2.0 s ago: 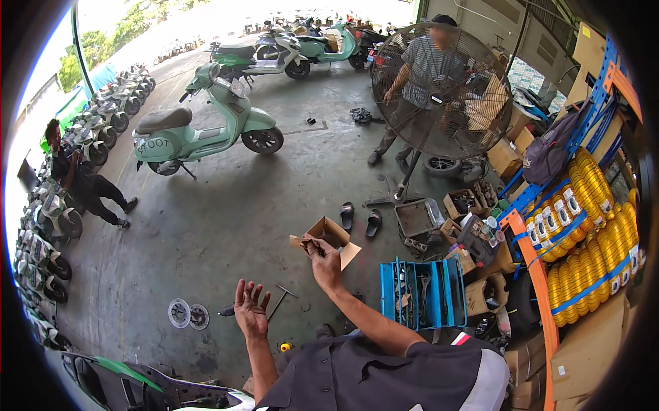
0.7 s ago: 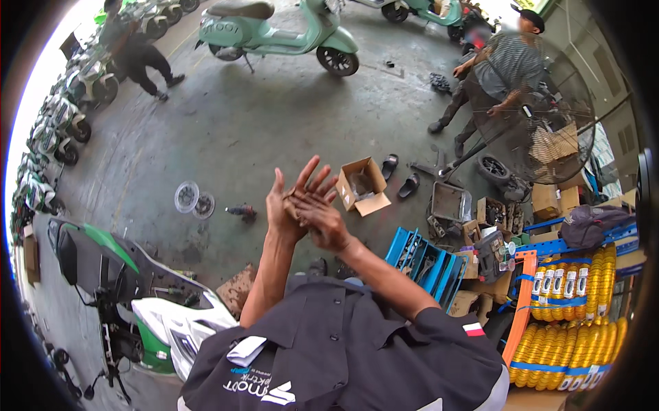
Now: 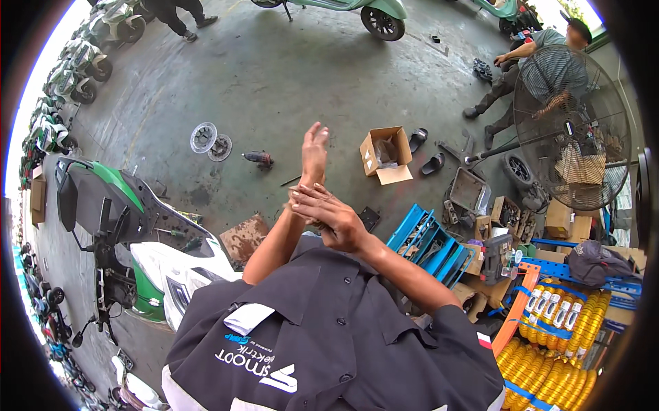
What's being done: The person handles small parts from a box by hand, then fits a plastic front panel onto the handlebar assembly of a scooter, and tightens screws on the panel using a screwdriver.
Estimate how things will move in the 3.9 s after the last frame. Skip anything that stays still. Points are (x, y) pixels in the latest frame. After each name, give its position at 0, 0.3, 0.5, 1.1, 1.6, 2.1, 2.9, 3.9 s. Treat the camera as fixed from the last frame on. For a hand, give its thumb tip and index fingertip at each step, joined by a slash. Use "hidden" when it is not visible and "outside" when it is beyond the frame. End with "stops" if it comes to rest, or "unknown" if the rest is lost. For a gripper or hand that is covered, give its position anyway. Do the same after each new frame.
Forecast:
small brown rag: (300, 204) (322, 180) (384, 169) (380, 232) (407, 289) (415, 255) hidden hidden
left hand: (324, 128)/(322, 117) (358, 186)/(363, 157) (352, 194)/(356, 162) (316, 210)/(317, 192) (271, 275)/(269, 269) (316, 286)/(322, 291) (229, 214)/(232, 213) (132, 290)/(130, 301)
right hand: (317, 209)/(303, 194) (348, 192)/(327, 182) (384, 170)/(378, 157) (388, 225)/(384, 221) (414, 283)/(410, 286) (420, 253)/(419, 252) (342, 157)/(345, 160) (106, 220)/(110, 217)

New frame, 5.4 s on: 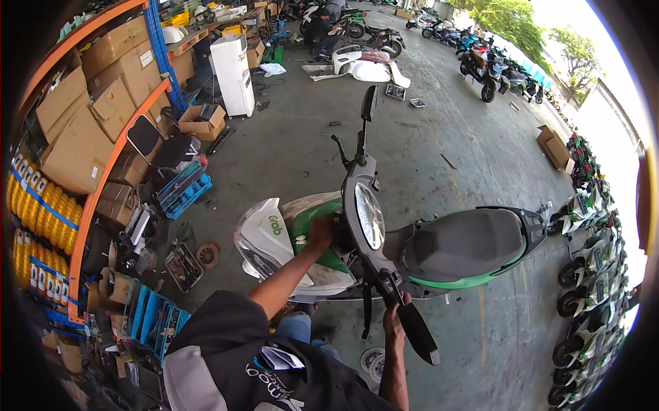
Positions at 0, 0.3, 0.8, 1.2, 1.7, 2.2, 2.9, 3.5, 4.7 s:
white plastic front panel with Grab logo: (265, 238) (265, 238) (267, 244) (272, 243) (255, 231) (275, 236) (282, 233) (318, 232) (313, 233)
left hand: (341, 225)/(339, 219) (343, 230)/(341, 227) (281, 210)/(276, 203) (255, 219)/(246, 229) (236, 218)/(246, 224) (273, 218)/(291, 222) (280, 216)/(295, 214) (300, 209)/(316, 213) (366, 161)/(374, 172)
right hand: (397, 296)/(395, 301) (398, 296)/(397, 299) (377, 318)/(377, 315) (318, 276)/(315, 287) (308, 270)/(312, 281) (315, 288)/(326, 286) (339, 258)/(349, 263) (317, 252)/(343, 241) (330, 245)/(331, 234)

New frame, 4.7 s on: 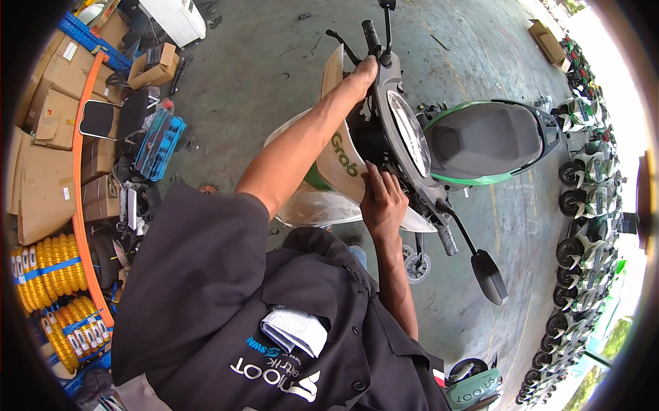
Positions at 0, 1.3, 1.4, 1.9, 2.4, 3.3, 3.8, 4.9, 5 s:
white plastic front panel with Grab logo: (338, 162) (354, 149) (355, 147) (360, 148) (361, 148) (342, 156) (332, 150) (357, 141) (357, 141)
left hand: (380, 56)/(390, 69) (337, 132)/(333, 129) (338, 129)/(333, 128) (332, 119)/(332, 122) (332, 116)/(333, 122) (323, 119)/(326, 119) (312, 116)/(310, 111) (390, 182)/(408, 180) (389, 181)/(408, 180)
right hand: (369, 177)/(369, 164) (386, 182)/(388, 172) (390, 192)/(388, 182) (396, 88)/(410, 94) (387, 77)/(407, 81) (399, 235)/(407, 233) (381, 221)/(372, 204) (377, 213)/(369, 204) (377, 213)/(371, 203)

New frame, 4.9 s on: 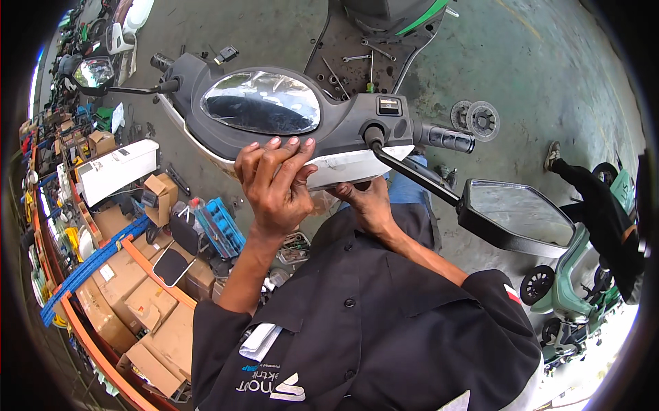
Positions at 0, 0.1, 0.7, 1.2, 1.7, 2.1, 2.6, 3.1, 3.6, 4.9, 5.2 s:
white plastic front panel with Grab logo: (239, 173) (239, 173) (236, 171) (255, 165) (248, 156) (237, 148) (259, 155) (263, 150) (269, 141) (245, 184) (259, 179)
left hand: (304, 165)/(311, 147) (303, 164)/(311, 147) (300, 168)/(304, 151) (200, 92)/(174, 87) (194, 83)/(169, 80) (168, 82)/(172, 68) (177, 62)/(177, 61) (201, 84)/(191, 97) (201, 75)/(194, 83) (190, 80)/(175, 78) (196, 74)/(182, 75)
right hand: (338, 188)/(339, 166) (339, 187)/(340, 164) (342, 181)/(343, 161) (349, 178)/(347, 158) (334, 168)/(340, 152) (333, 171)/(339, 140) (345, 171)/(346, 148) (353, 179)/(357, 162) (140, 48)/(152, 40) (185, 72)/(177, 62) (282, 145)/(277, 124)

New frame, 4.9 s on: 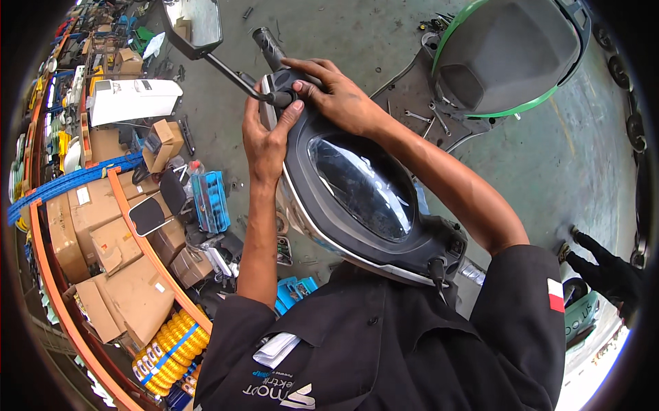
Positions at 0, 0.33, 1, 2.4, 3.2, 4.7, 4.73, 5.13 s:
white plastic front panel with Grab logo: (317, 239) (322, 231) (309, 211) (304, 213) (306, 205) (299, 213) stops
left hand: (300, 101)/(277, 81) (308, 97)/(283, 79) (297, 85)/(280, 71) (367, 245)/(385, 237) (296, 104)/(277, 82) (247, 80)/(271, 65) (247, 79)/(270, 65) (245, 60)/(266, 58)
right hand: (298, 88)/(289, 65) (387, 246)/(388, 225) (407, 299)/(416, 283) (347, 254)/(349, 233) (344, 247)/(346, 228) (340, 257)/(342, 234) stops

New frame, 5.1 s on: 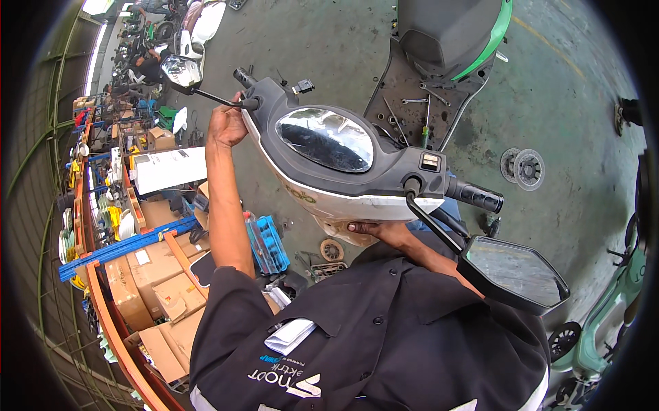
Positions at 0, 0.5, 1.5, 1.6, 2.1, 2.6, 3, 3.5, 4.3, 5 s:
left hand: (233, 97)/(247, 90) (245, 86)/(258, 87) (264, 85)/(252, 102) (266, 86)/(256, 103) (275, 96)/(258, 100) (273, 116)/(267, 115) (265, 127)/(280, 131) (322, 175)/(280, 160) (368, 201)/(377, 179) (394, 204)/(398, 186)
right hand: (349, 231)/(351, 213) (349, 230)/(351, 212) (345, 232)/(344, 222) (345, 232)/(343, 221) (347, 229)/(347, 217) (351, 230)/(353, 216) (351, 229)/(354, 218) (352, 229)/(355, 214) (356, 228)/(360, 205) (367, 216)/(368, 205)

